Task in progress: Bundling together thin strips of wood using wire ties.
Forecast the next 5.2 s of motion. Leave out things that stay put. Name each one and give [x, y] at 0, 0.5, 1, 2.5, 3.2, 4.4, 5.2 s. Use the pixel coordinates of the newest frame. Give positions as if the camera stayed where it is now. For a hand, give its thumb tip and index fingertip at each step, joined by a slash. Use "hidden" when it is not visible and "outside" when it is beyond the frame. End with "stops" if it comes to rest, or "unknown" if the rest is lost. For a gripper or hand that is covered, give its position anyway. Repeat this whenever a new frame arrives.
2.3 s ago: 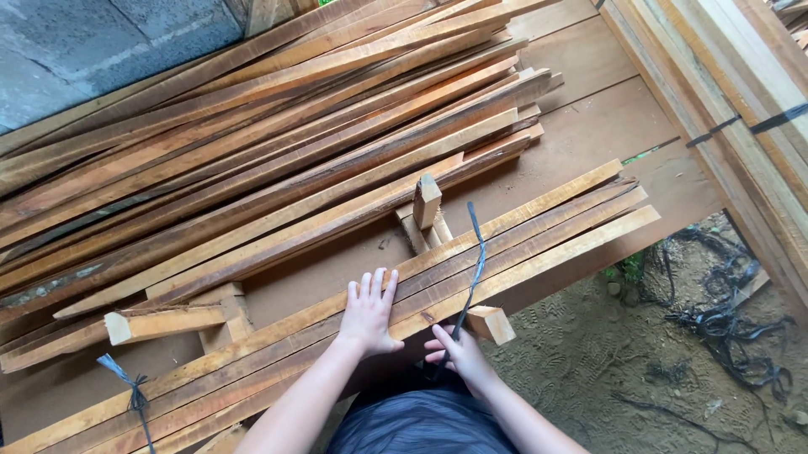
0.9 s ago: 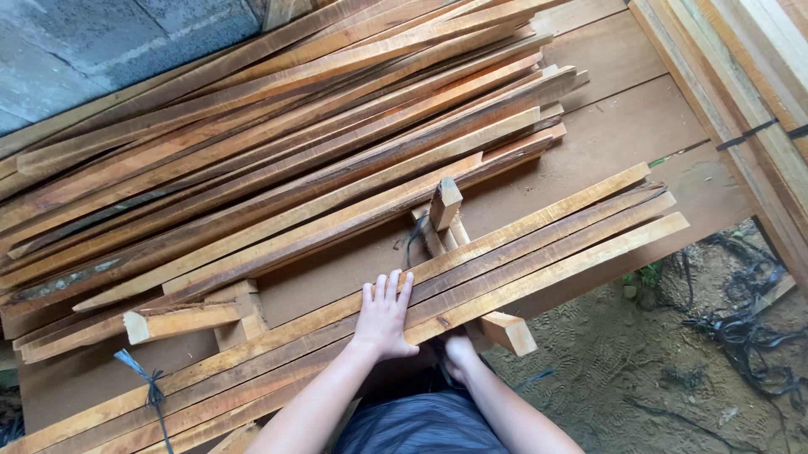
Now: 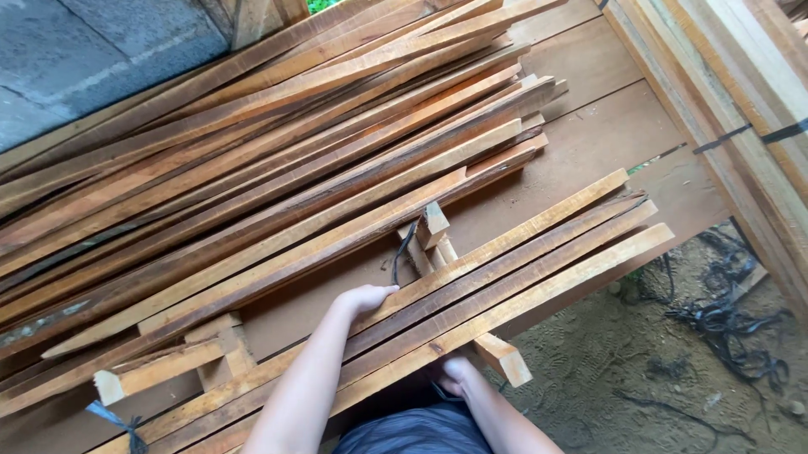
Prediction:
black plastic tie strap: [398, 259] [393, 263] [386, 261] [380, 288] [390, 284] [384, 295] [389, 298]
left hand: [396, 287]/[385, 299] [395, 284]/[398, 297] [390, 278]/[389, 292] [388, 294]/[393, 311] [385, 291]/[377, 265] [395, 296]/[397, 308] [389, 295]/[390, 304]
right hand: [441, 350]/[433, 350] [433, 355]/[428, 365] [433, 379]/[436, 389] [404, 306]/[397, 306] [401, 298]/[393, 308] [400, 293]/[394, 300] [400, 307]/[397, 309]

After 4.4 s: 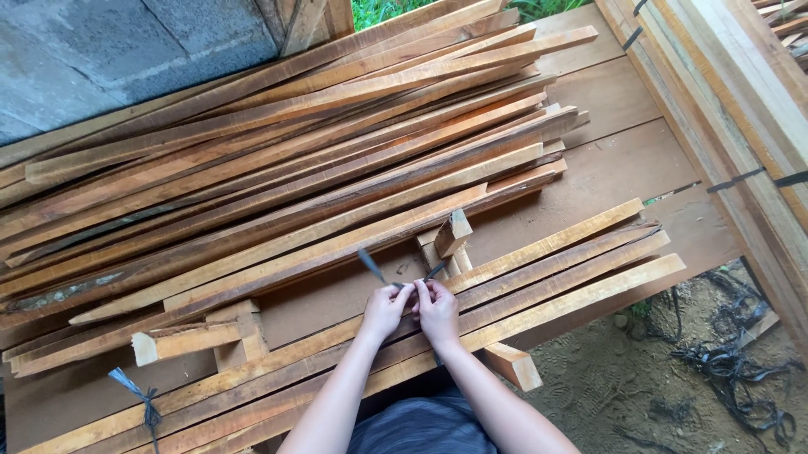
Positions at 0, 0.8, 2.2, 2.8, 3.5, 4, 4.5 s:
left hand: [413, 286]/[413, 299] [408, 285]/[407, 294] [406, 264]/[412, 277] [407, 271]/[414, 289] [402, 267]/[409, 279] [413, 268]/[420, 281] [409, 269]/[415, 282]
right hand: [419, 284]/[412, 290] [417, 298]/[413, 299] [415, 319]/[412, 318] [414, 310]/[409, 304] [418, 317]/[414, 310] [419, 311]/[414, 311] [422, 315]/[418, 303]

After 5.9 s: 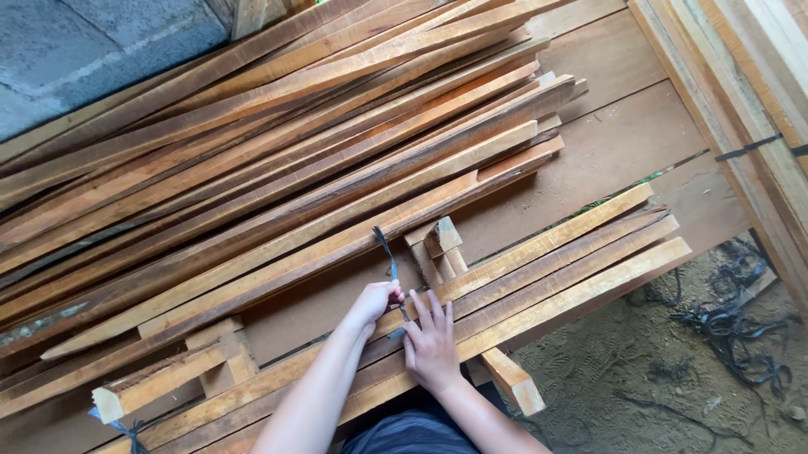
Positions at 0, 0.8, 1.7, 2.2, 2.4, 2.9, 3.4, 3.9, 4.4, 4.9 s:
black plastic tie strap: [403, 309] [400, 307] [394, 292] [389, 297] [396, 297] stops
left hand: [394, 283]/[399, 297] [390, 284]/[398, 293] [388, 278]/[397, 290] [396, 291]/[402, 296] [390, 311]/[402, 306] [391, 316]/[397, 304] [396, 312]/[398, 305] stops
right hand: [403, 336]/[404, 329] [403, 336]/[401, 331] [393, 299]/[391, 295] [392, 307]/[390, 311] [394, 303]/[390, 313] [397, 307]/[389, 313] [390, 319]/[384, 308] [397, 317]/[388, 304] [397, 314]/[389, 304] [402, 314]/[401, 313]

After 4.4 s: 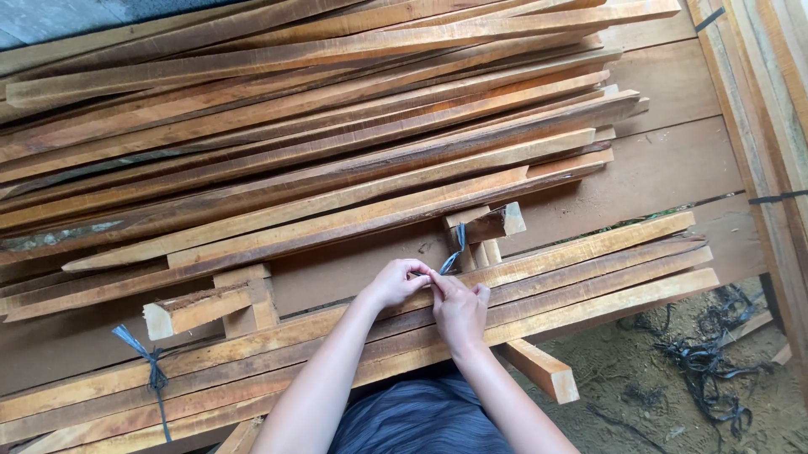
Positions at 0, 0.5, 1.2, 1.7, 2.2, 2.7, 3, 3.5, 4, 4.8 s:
left hand: [427, 282]/[431, 280] [430, 283]/[432, 280] [437, 276]/[436, 280] [438, 282]/[437, 280] [433, 268]/[431, 275] [431, 254]/[425, 261] [436, 260]/[431, 266] [438, 263]/[435, 266] [425, 253]/[429, 261] [427, 249]/[429, 260]
right hand: [435, 284]/[428, 273] [438, 285]/[435, 284] [425, 289]/[438, 301] [433, 289]/[437, 298] [441, 289]/[440, 301] [433, 303]/[439, 314] [436, 293]/[440, 307] [431, 294]/[431, 295] [438, 284]/[430, 298] [440, 286]/[443, 279]

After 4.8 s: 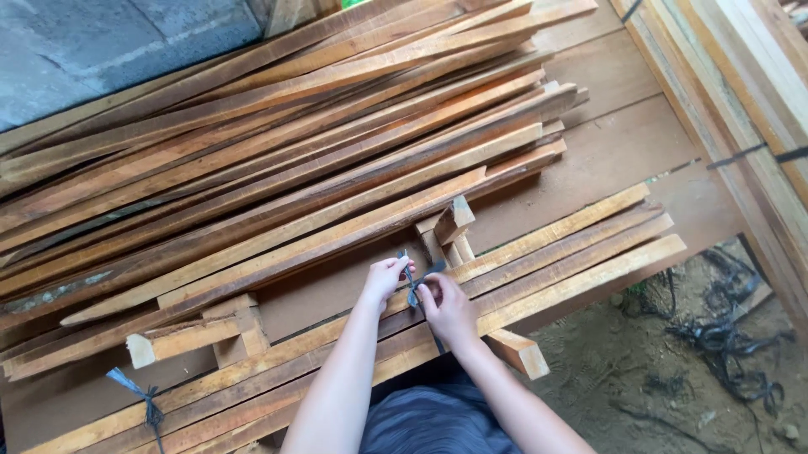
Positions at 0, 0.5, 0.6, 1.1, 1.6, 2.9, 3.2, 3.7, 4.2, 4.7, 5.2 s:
black plastic tie strap: [414, 285] [414, 284] [415, 284] [419, 293] [428, 299] [423, 277] stops
bundle of thin wood strips: [370, 343] [370, 343] [370, 343] [370, 343] [370, 343] [370, 343] [370, 343] [344, 342] [301, 370] [223, 408] [228, 405]
left hand: [410, 256]/[413, 267] [407, 261]/[406, 260] [405, 265]/[406, 264] [413, 284]/[415, 282] [407, 288]/[414, 284] [384, 363]/[378, 311] [374, 367]/[375, 353] [353, 369]/[362, 358] outside/[270, 440] [133, 451]/outside [160, 448]/[183, 435]
right hand: [419, 288]/[423, 281] [411, 263]/[413, 270] [412, 261]/[414, 273] [408, 255]/[410, 269] [403, 251]/[404, 257] [414, 354]/[399, 306] [372, 349]/[375, 295] [327, 329]/[364, 303] [229, 382]/[223, 362] [134, 432]/[193, 388] [150, 409]/[183, 395]

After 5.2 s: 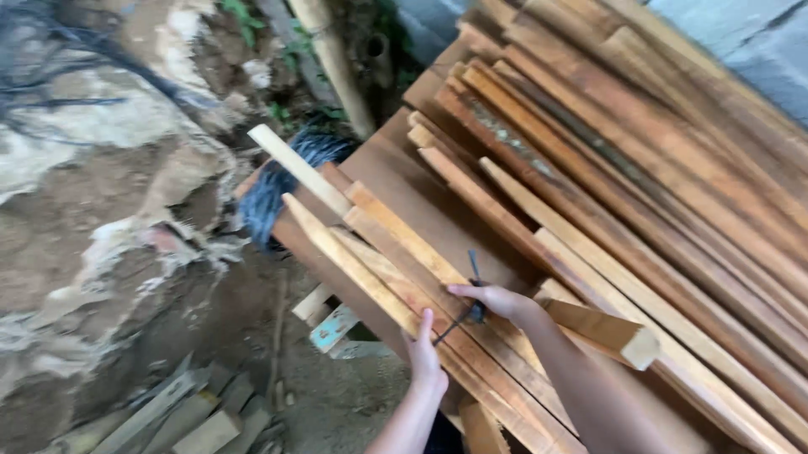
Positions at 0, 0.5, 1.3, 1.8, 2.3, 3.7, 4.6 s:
bundle of thin wood strips: [505, 372] [533, 413] [579, 440] [567, 433] outside outside outside
left hand: [422, 318]/[417, 315] [400, 371]/[405, 364] [568, 432]/[547, 434] [562, 424]/[539, 425] outside outside outside
right hand: [452, 291]/[448, 294] [508, 356]/[523, 317] [588, 423]/[586, 406] [583, 419]/[586, 397] outside outside outside

